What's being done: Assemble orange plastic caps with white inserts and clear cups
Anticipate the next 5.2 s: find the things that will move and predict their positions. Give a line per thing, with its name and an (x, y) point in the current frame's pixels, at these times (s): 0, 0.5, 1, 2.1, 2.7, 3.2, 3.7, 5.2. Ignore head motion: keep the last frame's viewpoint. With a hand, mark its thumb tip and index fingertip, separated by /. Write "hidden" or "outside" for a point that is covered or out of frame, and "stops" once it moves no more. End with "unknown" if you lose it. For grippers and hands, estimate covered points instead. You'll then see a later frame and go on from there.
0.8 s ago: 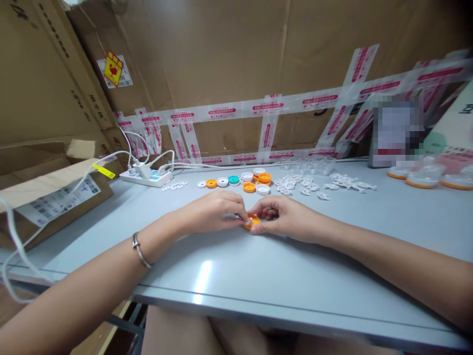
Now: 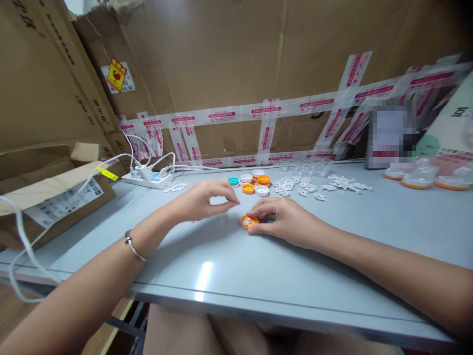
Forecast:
orange plastic cap: (250, 222) (248, 219) (248, 220) (245, 217) (246, 213) stops
small white gear: (247, 223) (244, 219) (244, 220) (243, 218) (243, 213) stops
left hand: (233, 208)/(238, 211) (206, 217)/(208, 218) (204, 215)/(207, 218) (249, 206)/(245, 204) (249, 222)/(251, 210) (248, 217)/(251, 205) (249, 218)/(250, 205) (245, 216)/(255, 210)
right hand: (247, 229)/(244, 225) (243, 224)/(244, 200) (245, 228)/(247, 215) (248, 205)/(242, 207) (259, 205)/(253, 209) (262, 214)/(250, 213) unknown

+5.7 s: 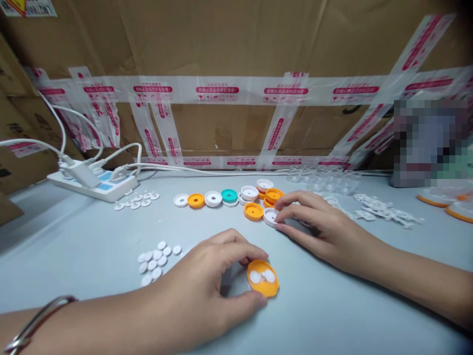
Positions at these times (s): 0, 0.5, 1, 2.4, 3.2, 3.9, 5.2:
orange plastic cap: (262, 279) (262, 281) (259, 291) hidden (278, 272) (294, 259) (295, 262)
round white plastic insert: (272, 217) (284, 235) (270, 273) (264, 274) (265, 247) (267, 252) (269, 265)
left hand: (262, 296)/(275, 268) (266, 299)/(261, 236) (270, 304)/(259, 233) (264, 298)/(268, 269) (273, 271)/(271, 218) (274, 274)/(277, 231) (267, 277)/(286, 251)
right hand: (281, 228)/(276, 228) (293, 235)/(287, 237) (274, 293)/(265, 262) (265, 298)/(252, 276) (285, 267)/(270, 258) (298, 253)/(276, 252) (294, 269)/(284, 280)

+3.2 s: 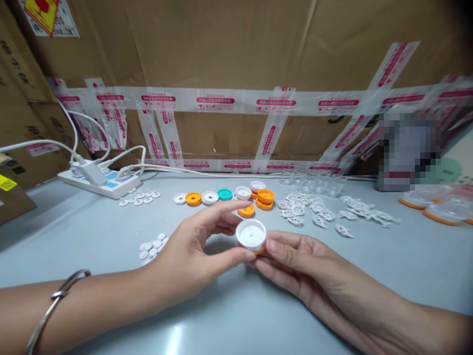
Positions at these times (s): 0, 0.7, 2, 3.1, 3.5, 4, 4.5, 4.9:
orange plastic cap: (256, 249) (267, 239) (267, 241) (260, 246) (263, 243) (265, 234) (261, 240) (259, 235)
round white plastic insert: (251, 235) (254, 238) (257, 248) (251, 238) (254, 236) (254, 234) (251, 239) (251, 234)
left hand: (254, 252)/(256, 210) (256, 254)/(260, 221) (250, 258)/(265, 235) (259, 243)/(252, 237) (257, 240)/(252, 236) (255, 243)/(248, 234) (260, 239)/(263, 233) (257, 229)/(272, 243)
right hand: (262, 246)/(252, 240) (273, 234)/(255, 234) (267, 245)/(260, 254) (263, 234)/(250, 249) (267, 229)/(251, 243) (266, 244)/(252, 245) (256, 261)/(248, 249) (260, 260)/(249, 252)

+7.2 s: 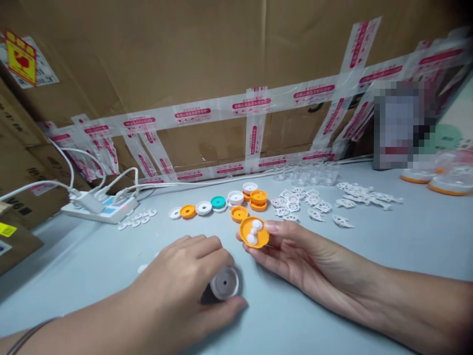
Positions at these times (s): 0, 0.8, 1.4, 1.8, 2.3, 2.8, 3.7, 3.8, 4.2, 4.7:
orange plastic cap: (254, 233) (244, 252) (245, 253) (247, 253) (250, 247) (263, 227) (268, 229) (268, 230) (268, 229) (269, 225)
small white gear: (251, 239) (242, 257) hidden hidden hidden hidden (262, 230) (262, 231) (262, 230) (261, 226)
small white gear: (257, 225) (247, 244) (246, 247) (247, 250) (250, 244) (267, 223) (273, 223) (272, 222) (273, 223) (273, 219)
left hand: (237, 295)/(230, 285) (239, 256)/(245, 252) (246, 260)/(242, 254) (242, 255)/(242, 256) (245, 254)/(242, 254) (254, 233)/(259, 230) (256, 253)/(258, 245) (257, 256)/(260, 247) (255, 251)/(263, 249) (247, 244)/(263, 237)
right hand: (260, 225)/(258, 227) (246, 247)/(246, 251) (240, 253)/(248, 257) (239, 267)/(251, 263) (239, 257)/(251, 260) (260, 223)/(266, 237) (266, 221)/(262, 229) (266, 221)/(263, 230) (268, 220)/(265, 229) (273, 217)/(264, 223)

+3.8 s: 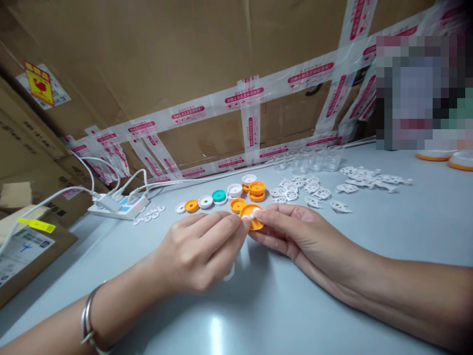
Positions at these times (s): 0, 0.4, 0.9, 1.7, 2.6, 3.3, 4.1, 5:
orange plastic cap: (252, 218) (252, 218) (252, 214) (250, 213) (252, 213) (254, 217) (252, 221) (239, 256)
round white plastic insert: (228, 271) (228, 271) (228, 271) (228, 271) (233, 212) (243, 214) (242, 220) (228, 249)
left hand: (240, 241)/(245, 233) (240, 237)/(247, 235) (235, 231)/(249, 224) (231, 223)/(247, 217) (238, 219)/(237, 200) (245, 226)/(251, 206) (243, 231)/(252, 216) (234, 259)/(238, 250)
right hand: (251, 210)/(248, 219) (252, 210)/(249, 218) (256, 206)/(248, 212) (254, 203)/(247, 207) (254, 204)/(247, 208) (253, 206)/(245, 211) (248, 220)/(246, 224) (233, 248)/(242, 256)

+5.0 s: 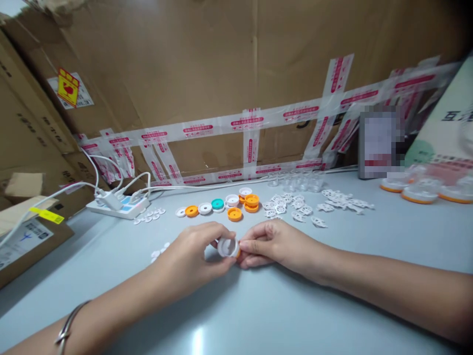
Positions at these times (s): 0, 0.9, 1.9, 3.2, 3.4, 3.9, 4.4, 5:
orange plastic cap: (238, 251) hidden (231, 280) hidden hidden hidden hidden hidden
round white plastic insert: (228, 247) (230, 257) (225, 282) stops
white plastic stem holder: hidden hidden (253, 237) (264, 264) (264, 263) (265, 267) (263, 266) (261, 258)
white slotted plastic flap: hidden hidden (314, 223) (273, 262) (273, 260) (275, 264) (270, 265) (268, 258)
left hand: (232, 256)/(235, 249) (240, 272)/(244, 237) (241, 242)/(242, 247) (257, 267)/(257, 274) (258, 268)/(256, 276) (259, 269)/(257, 277) (262, 275)/(260, 271) (249, 264)/(252, 267)
right hand: (232, 246)/(238, 254) (321, 200)/(319, 209) (312, 230)/(315, 221) (271, 275)/(261, 253) (272, 273)/(262, 250) (271, 279)/(268, 258) (274, 271)/(267, 261) (298, 209)/(305, 207)

